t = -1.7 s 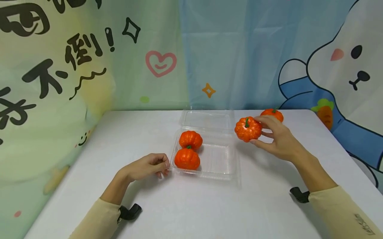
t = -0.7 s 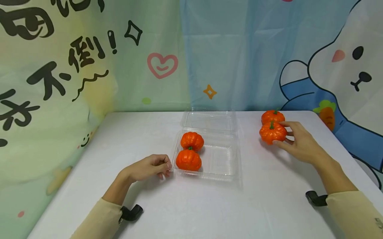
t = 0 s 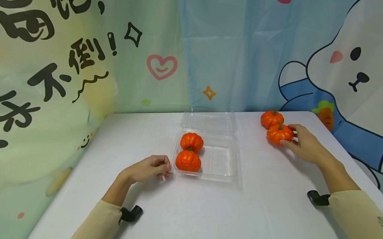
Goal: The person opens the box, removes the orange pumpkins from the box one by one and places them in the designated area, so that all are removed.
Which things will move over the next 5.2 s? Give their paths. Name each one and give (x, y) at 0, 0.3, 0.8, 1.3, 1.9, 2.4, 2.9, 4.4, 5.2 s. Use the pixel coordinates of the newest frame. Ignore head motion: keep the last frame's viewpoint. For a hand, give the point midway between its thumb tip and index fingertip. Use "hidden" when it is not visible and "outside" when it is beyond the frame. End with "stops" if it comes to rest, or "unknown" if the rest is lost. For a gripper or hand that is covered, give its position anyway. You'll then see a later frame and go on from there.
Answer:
right hand: (286, 133) (287, 134) (288, 134) (279, 130) (262, 132) (248, 133) (234, 135) (204, 149) (196, 151)

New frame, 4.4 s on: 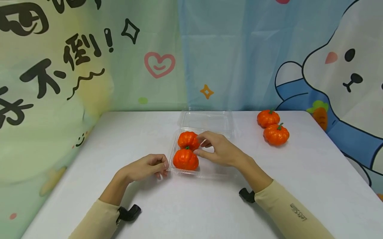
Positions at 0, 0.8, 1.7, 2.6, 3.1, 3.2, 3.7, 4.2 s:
small orange pumpkin: (186, 159) (186, 159) (185, 160) (190, 158) (198, 157) (199, 157) (207, 156) (216, 148)
right hand: (201, 147) (194, 150) (189, 156) (195, 155) (203, 155) (204, 155) (212, 154) (222, 147)

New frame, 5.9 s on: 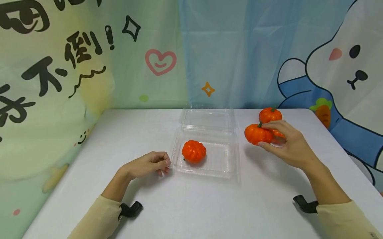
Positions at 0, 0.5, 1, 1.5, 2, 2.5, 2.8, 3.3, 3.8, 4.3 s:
small orange pumpkin: (259, 135) (276, 138) (286, 144) (287, 149) (289, 152) (285, 155) stops
right hand: (263, 137) (280, 140) (288, 146) (291, 151) (292, 154) (293, 146) (291, 147) (283, 143) (266, 139) (251, 137)

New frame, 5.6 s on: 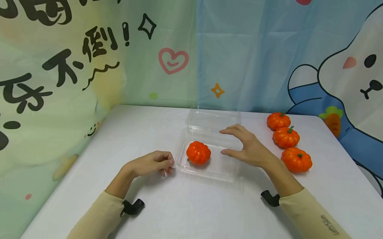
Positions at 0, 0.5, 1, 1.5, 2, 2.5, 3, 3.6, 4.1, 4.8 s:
small orange pumpkin: (198, 153) (198, 153) (198, 153) (198, 153) (203, 152) (209, 150) (212, 148) (217, 144) (227, 141) (247, 141)
right hand: (225, 143) (210, 148) (203, 153) (200, 158) (202, 154) (211, 151) (213, 150) (221, 145) (231, 143) (252, 145)

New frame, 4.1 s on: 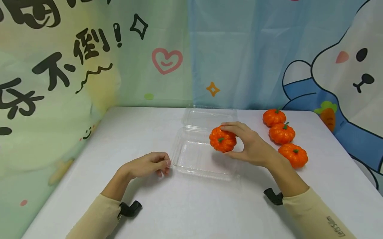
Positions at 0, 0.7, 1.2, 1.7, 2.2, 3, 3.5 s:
small orange pumpkin: (223, 139) (243, 139) (257, 145) (275, 153) (287, 160) (303, 176) (309, 181)
right hand: (226, 141) (247, 143) (262, 148) (279, 156) (291, 163) (306, 177) (315, 180)

